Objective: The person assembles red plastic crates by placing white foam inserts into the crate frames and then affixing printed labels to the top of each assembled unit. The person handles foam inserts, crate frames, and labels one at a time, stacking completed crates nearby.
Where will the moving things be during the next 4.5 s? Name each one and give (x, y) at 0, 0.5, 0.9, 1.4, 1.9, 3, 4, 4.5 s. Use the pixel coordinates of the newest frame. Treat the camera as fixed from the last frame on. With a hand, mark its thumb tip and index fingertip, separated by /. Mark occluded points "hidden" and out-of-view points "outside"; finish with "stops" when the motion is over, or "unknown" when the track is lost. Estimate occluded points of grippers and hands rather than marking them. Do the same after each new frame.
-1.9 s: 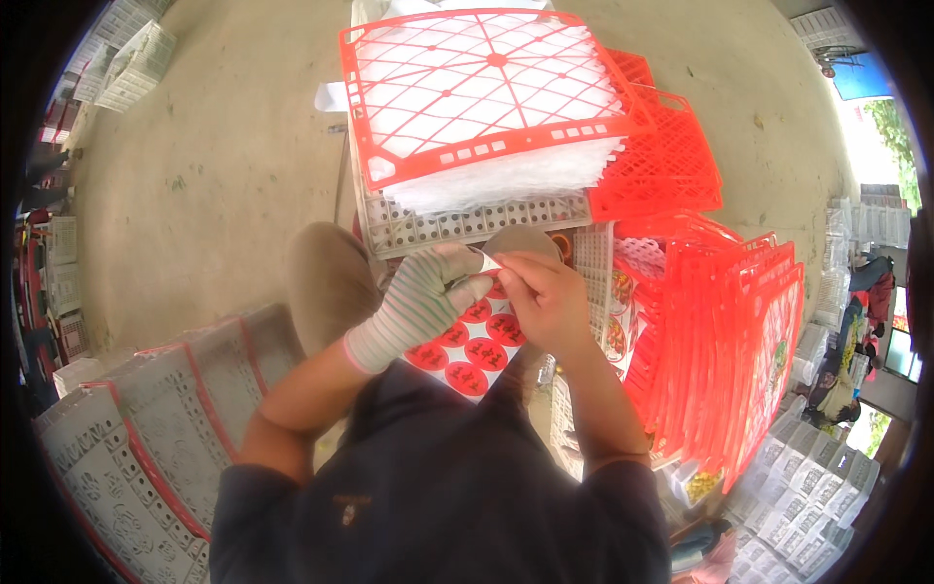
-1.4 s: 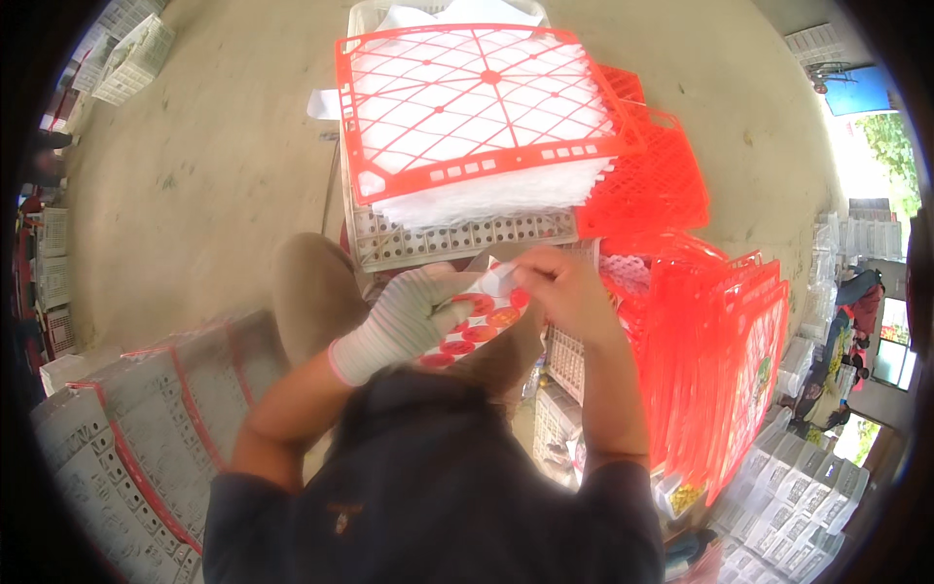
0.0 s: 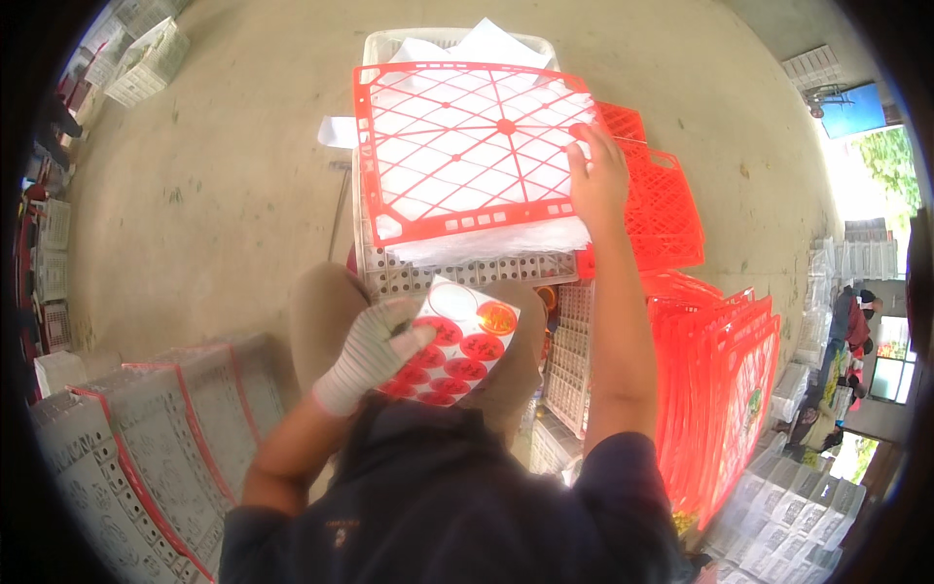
sheet of small red stickers: (452, 342) (473, 315) (452, 350) (454, 353) (455, 362) (401, 283) stops
small red oval sticker: hidden (452, 290) (450, 321) (462, 319) (459, 316) hidden (429, 130) (429, 130)
left hand: (430, 329)/(439, 314) (443, 316)/(455, 299) (445, 328)/(449, 323) (445, 339)/(445, 321) (444, 341)/(451, 323) (374, 275)/(371, 271) (370, 274)/(363, 260) (443, 239)/(448, 196)
right hand: (573, 149)/(585, 134) (516, 282)/(534, 253) (459, 322)/(461, 304) (469, 313)/(464, 309) (467, 306)/(463, 308) (411, 193)/(420, 150) (419, 221)/(434, 178) (546, 410)/(548, 404)

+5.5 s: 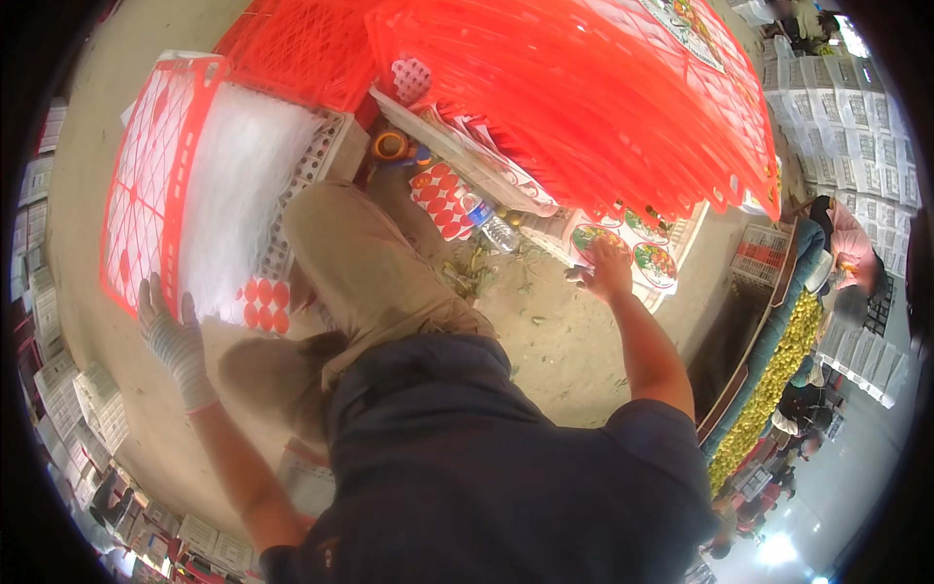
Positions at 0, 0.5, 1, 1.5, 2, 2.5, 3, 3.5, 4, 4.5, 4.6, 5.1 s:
sheet of large oval fruit labels: (628, 248) (631, 254) (576, 309) (310, 311) (284, 316) (291, 311) (278, 321) (274, 326) (286, 306) stops
large oval fruit label: hidden hidden hidden (275, 289) (259, 288) (264, 285) (255, 297) (250, 303) (253, 193) (68, 166) (98, 169) (165, 169)
large oval fruit label: hidden hidden hidden (327, 356) (314, 352) (325, 351) (311, 357) (307, 360) (316, 350) (325, 349) (323, 351) (316, 345)
left hand: (178, 295)/(152, 272) (200, 301)/(176, 277) (327, 322)/(317, 292) (290, 333)/(288, 310) (284, 321)/(282, 299) (299, 324)/(296, 314) (289, 329)/(285, 309) (287, 332)/(281, 314) (284, 343)/(285, 315) (295, 353)/(298, 331) (292, 352)/(296, 330) (289, 347)/(293, 325)
right hand: (587, 269)/(592, 243) (607, 255)/(612, 251) (513, 284)/(533, 283) (314, 341)/(296, 300) (293, 314)/(272, 300) (302, 298)/(287, 297) (290, 316)/(277, 309) (285, 315)/(279, 309) (245, 152)/(264, 155) (81, 154)/(84, 142) (121, 179)/(123, 171) (153, 204)/(146, 163)

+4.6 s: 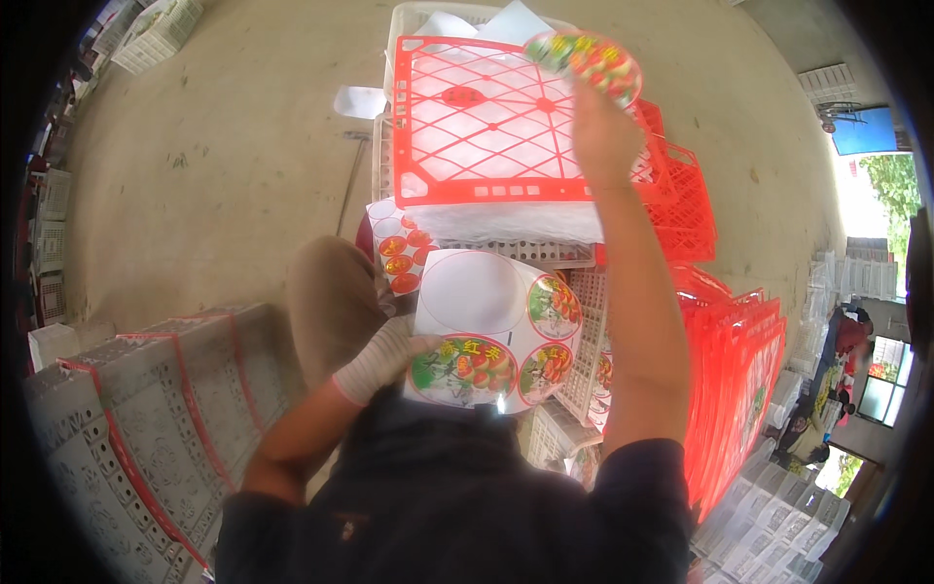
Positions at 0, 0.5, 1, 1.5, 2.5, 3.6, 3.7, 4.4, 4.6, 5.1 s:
red plastic lattice lid: (536, 115) (536, 115) (531, 116) (538, 81) (789, 74) (756, 407) stops
red plastic lattice lid: hidden hidden hidden hidden hidden (674, 212) (672, 211) (701, 165) (723, 105) (545, 116)
white foam sheet: (522, 124) (522, 124) (522, 124) (509, 70) (787, 70) hidden hidden hidden hidden hidden
sheet of large oval fruit labels: (495, 330) (492, 324) (498, 329) (501, 330) (498, 334) (517, 344) (516, 343) (522, 338) (520, 337) (509, 337)
large oval fruit label: (584, 66) (533, 119) (758, 414) (758, 414) (758, 414) (758, 414) (758, 414) (758, 414) (758, 414) hidden
large oval fruit label: (461, 369) (461, 360) (467, 364) (467, 364) (467, 360) (481, 371) (479, 370) (494, 368) stops
left hand: (440, 341)/(452, 329) (442, 335)/(453, 322) (444, 335)/(454, 323) (447, 336)/(456, 320) (436, 335)/(447, 312) (463, 334)/(474, 316) (460, 337)/(469, 318) (477, 340)/(480, 335) (477, 344)/(481, 339) (478, 348)/(483, 343)
right hand: (578, 104)/(578, 101) (497, 107)/(529, 82) (534, 187)/(539, 147) (611, 112)/(597, 87) (860, 212)/(870, 199) (632, 234)/(635, 222) (630, 231)/(634, 219) (692, 195)/(694, 186) (691, 169)/(705, 133) (474, 209)/(461, 181)

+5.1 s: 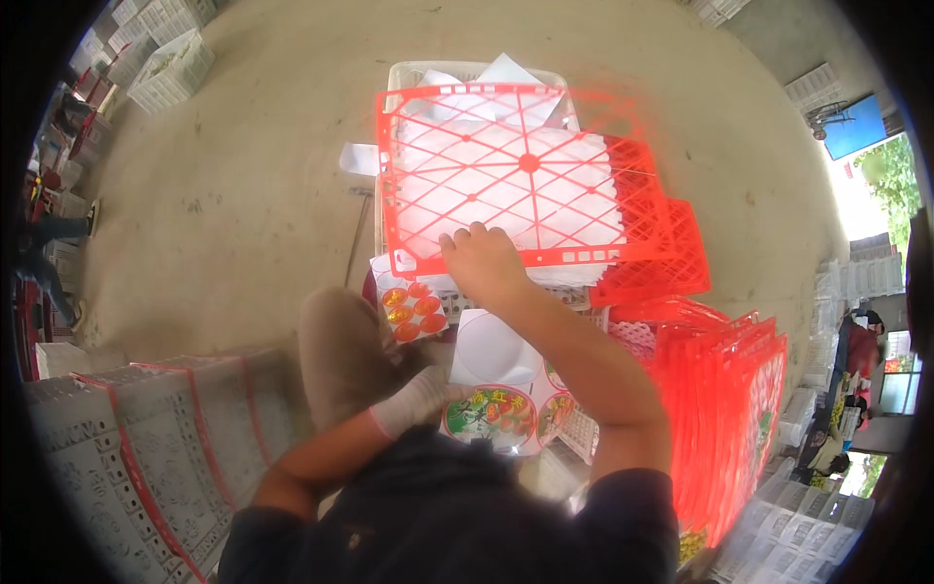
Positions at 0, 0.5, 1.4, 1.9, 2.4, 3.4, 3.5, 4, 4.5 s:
sheet of large oval fruit labels: (504, 380) (502, 382) (499, 373) (505, 344) (513, 338) (518, 338) (517, 338) (526, 343) (524, 358)
large oval fruit label: (489, 415) (487, 418) (478, 399) (496, 358) (510, 350) (520, 349) (521, 347) (535, 353) (648, 320)
left hand: (473, 390)/(479, 386) (474, 388)/(480, 384) (446, 406)/(454, 401) (470, 381)/(477, 383) (492, 382)/(506, 364) (496, 390)/(505, 380) (495, 389)/(502, 380) (497, 388)/(508, 380) (463, 393)/(469, 392)
right hand: (464, 262)/(451, 236) (458, 264)/(450, 233) (518, 354)/(528, 330) (498, 382)/(507, 353) (509, 379)/(512, 366) (530, 382)/(534, 378) (529, 381)/(532, 376) (540, 367)/(540, 370) (695, 314)/(685, 311)

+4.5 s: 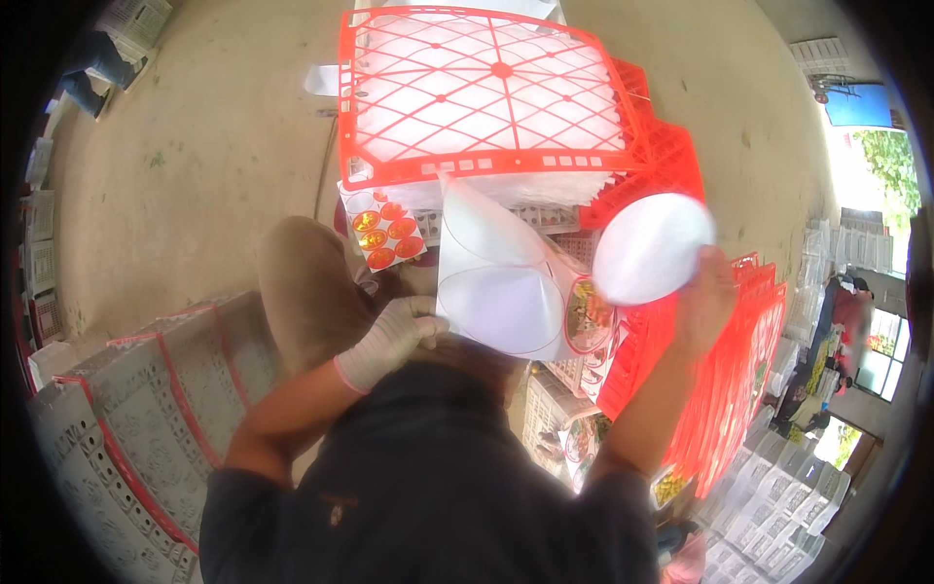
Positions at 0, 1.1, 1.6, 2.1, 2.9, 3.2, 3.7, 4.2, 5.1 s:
sheet of small red stickers: (382, 228) (382, 228) (382, 228) (382, 228) (345, 258) (413, 267) (437, 297) (432, 334) (434, 328)
sheet of large oval fruit labels: (514, 285) (487, 277) (486, 276) (477, 291) (490, 280) (463, 267) stops
large oval fruit label: (652, 248) (488, 74) (481, 74) (490, 77) stops
small red oval sticker: hidden hidden hidden hidden hidden (385, 261) (429, 281) (435, 305) (440, 288)
left hand: (446, 325)/(451, 323) (439, 330)/(446, 325) (426, 326)/(430, 326) (411, 295)/(404, 286) (331, 294)/(332, 287) (363, 330)/(367, 310) (401, 314)/(407, 305) (423, 314)/(422, 305) (420, 308)/(423, 297)
right hand: (706, 249)/(694, 243) (447, 66)/(485, 41) (475, 103)/(514, 63) (487, 290)/(509, 252) (448, 262)/(455, 229) (457, 260)/(445, 253) (470, 262)/(493, 232) (443, 302)/(442, 292) (450, 280)/(446, 286)

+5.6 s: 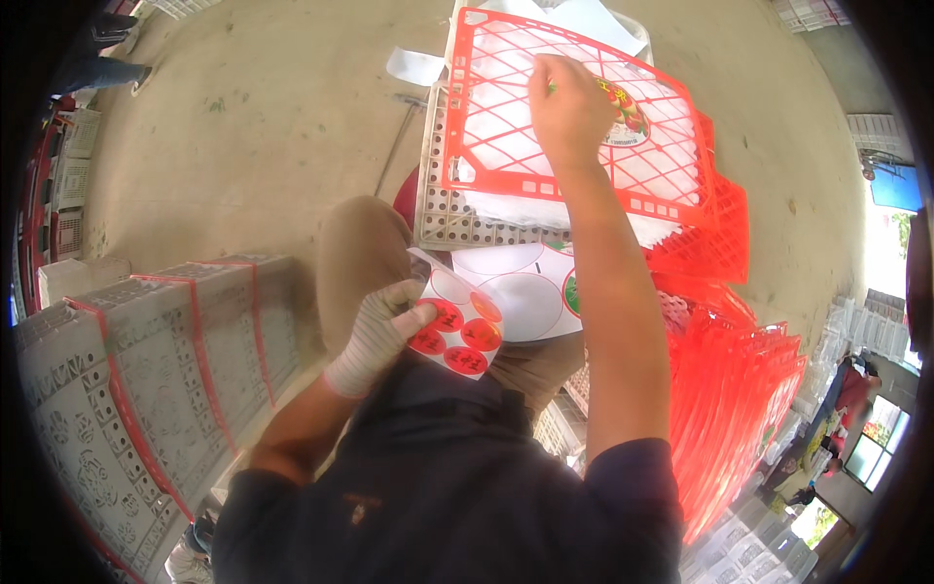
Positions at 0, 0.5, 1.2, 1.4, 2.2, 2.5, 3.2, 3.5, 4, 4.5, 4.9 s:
red plastic lattice lid: (587, 117) (587, 117) (587, 117) (587, 117) (587, 117) (587, 117) (587, 117) (586, 117) (625, 39) (817, 117) (812, 429)
white foam sheet: (575, 126) (575, 126) (575, 126) (575, 126) (575, 126) (575, 126) (575, 126) (575, 126) (679, 106) (795, 101) (810, 425)
sheet of small red stickers: (455, 321) (467, 301) (493, 302) (476, 321) (482, 324) (504, 302) (494, 306) (490, 303) (485, 312) (493, 316) (510, 318)
large oval fruit label: (613, 114) (613, 114) (613, 114) (613, 114) (613, 114) (613, 114) (613, 114) (613, 114) (730, 106) (841, 121) (821, 438)
small red oval sticker: (514, 193) (514, 89) (514, 89) (514, 89) (514, 89) (514, 89) (514, 89) (514, 89) (640, 48) (796, 37) hidden
small red oval sticker: hidden (445, 301) (489, 292) (481, 318) (499, 308) (555, 278) (663, 140) (675, 132) hidden hidden hidden
left hand: (429, 311)/(441, 304) (435, 295)/(449, 287) (465, 313)/(469, 318) (470, 321)/(472, 321) (482, 322)/(482, 312) (466, 320)/(469, 313) (461, 318)/(466, 317) (466, 312)/(459, 320) (465, 314)/(466, 317) (464, 314)/(468, 321) (479, 311)/(486, 307)
right hand: (532, 80)/(535, 82) (523, 186)/(542, 167) (521, 300)/(530, 273) (486, 325)/(490, 308) (502, 309)/(494, 304) (564, 276)/(556, 274) (645, 148)/(653, 134) (600, 215)/(616, 166) (716, 118)/(702, 80) (820, 230)/(839, 196) (756, 477)/(779, 469)

